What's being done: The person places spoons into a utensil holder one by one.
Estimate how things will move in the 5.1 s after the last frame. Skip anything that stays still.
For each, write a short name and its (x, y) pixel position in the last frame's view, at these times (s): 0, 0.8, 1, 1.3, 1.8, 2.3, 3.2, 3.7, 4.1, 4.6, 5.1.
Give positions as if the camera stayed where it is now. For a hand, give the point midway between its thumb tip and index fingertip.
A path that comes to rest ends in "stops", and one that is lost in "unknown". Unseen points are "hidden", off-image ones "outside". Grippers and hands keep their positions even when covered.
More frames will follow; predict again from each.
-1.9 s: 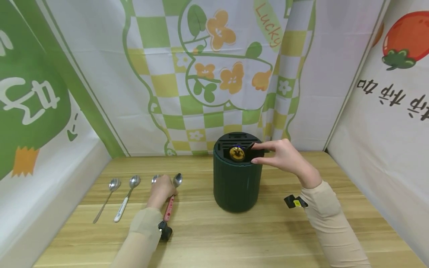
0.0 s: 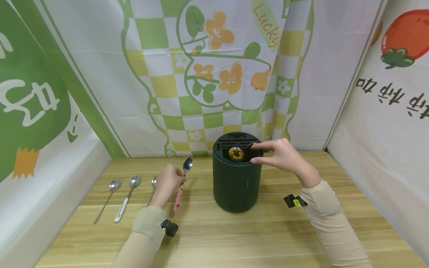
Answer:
pink-handled spoon: (182, 185) (190, 175) (192, 172) (195, 168) (198, 160) (202, 153) (204, 140) (209, 133) (211, 129) (217, 125) (221, 127)
left hand: (181, 178) (190, 168) (192, 165) (194, 161) (197, 155) (200, 148) (203, 134) (206, 128) (208, 124) (213, 121) (217, 123)

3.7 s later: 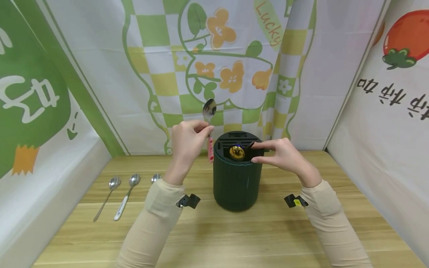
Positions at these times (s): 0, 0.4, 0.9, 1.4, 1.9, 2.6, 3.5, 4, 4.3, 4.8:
pink-handled spoon: (210, 132) (212, 128) (218, 125) (223, 126) (224, 129) (225, 136) (226, 137) (227, 137) (228, 145) (228, 145)
left hand: (207, 127) (210, 123) (214, 120) (218, 122) (219, 125) (220, 131) (222, 139) (220, 141) (209, 140) (192, 146)

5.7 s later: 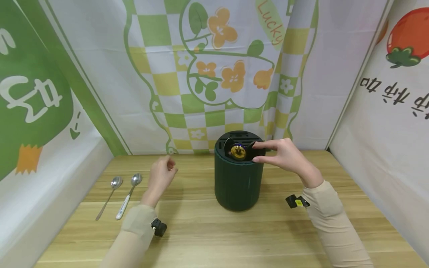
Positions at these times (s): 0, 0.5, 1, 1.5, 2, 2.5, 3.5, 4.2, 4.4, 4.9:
left hand: (171, 166) (162, 174) (154, 180) (149, 190) (146, 188) (147, 190) (148, 190) (150, 189) (150, 189) (150, 186)

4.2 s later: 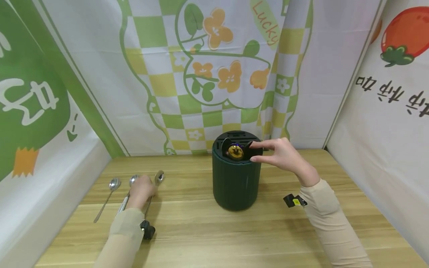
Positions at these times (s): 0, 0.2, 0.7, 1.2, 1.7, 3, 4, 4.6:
all-steel spoon: (151, 198) (151, 197) (153, 195) (156, 188) (161, 183) (176, 168) (188, 157) (197, 150)
left hand: (148, 190) (148, 190) (148, 187) (152, 182) (159, 175) (175, 162) (185, 152) (195, 145)

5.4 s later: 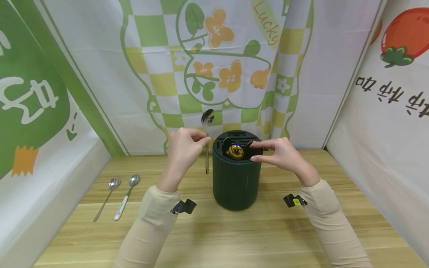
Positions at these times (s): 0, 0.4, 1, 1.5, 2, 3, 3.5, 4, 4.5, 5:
all-steel spoon: (207, 141) (210, 137) (214, 129) (218, 126) (220, 130) (221, 133) (222, 135) (222, 136) (225, 144) (221, 145)
left hand: (205, 138) (207, 133) (211, 126) (214, 122) (217, 126) (218, 133) (218, 137) (219, 139) (213, 141) (194, 139)

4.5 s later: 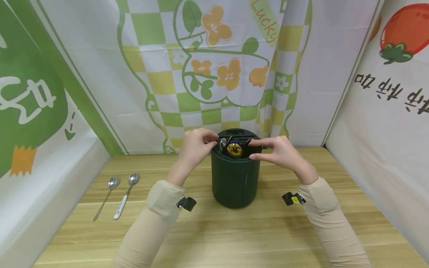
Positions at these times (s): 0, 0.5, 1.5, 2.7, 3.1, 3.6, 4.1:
left hand: (212, 139) (192, 138) (155, 154) (127, 183) (124, 189) stops

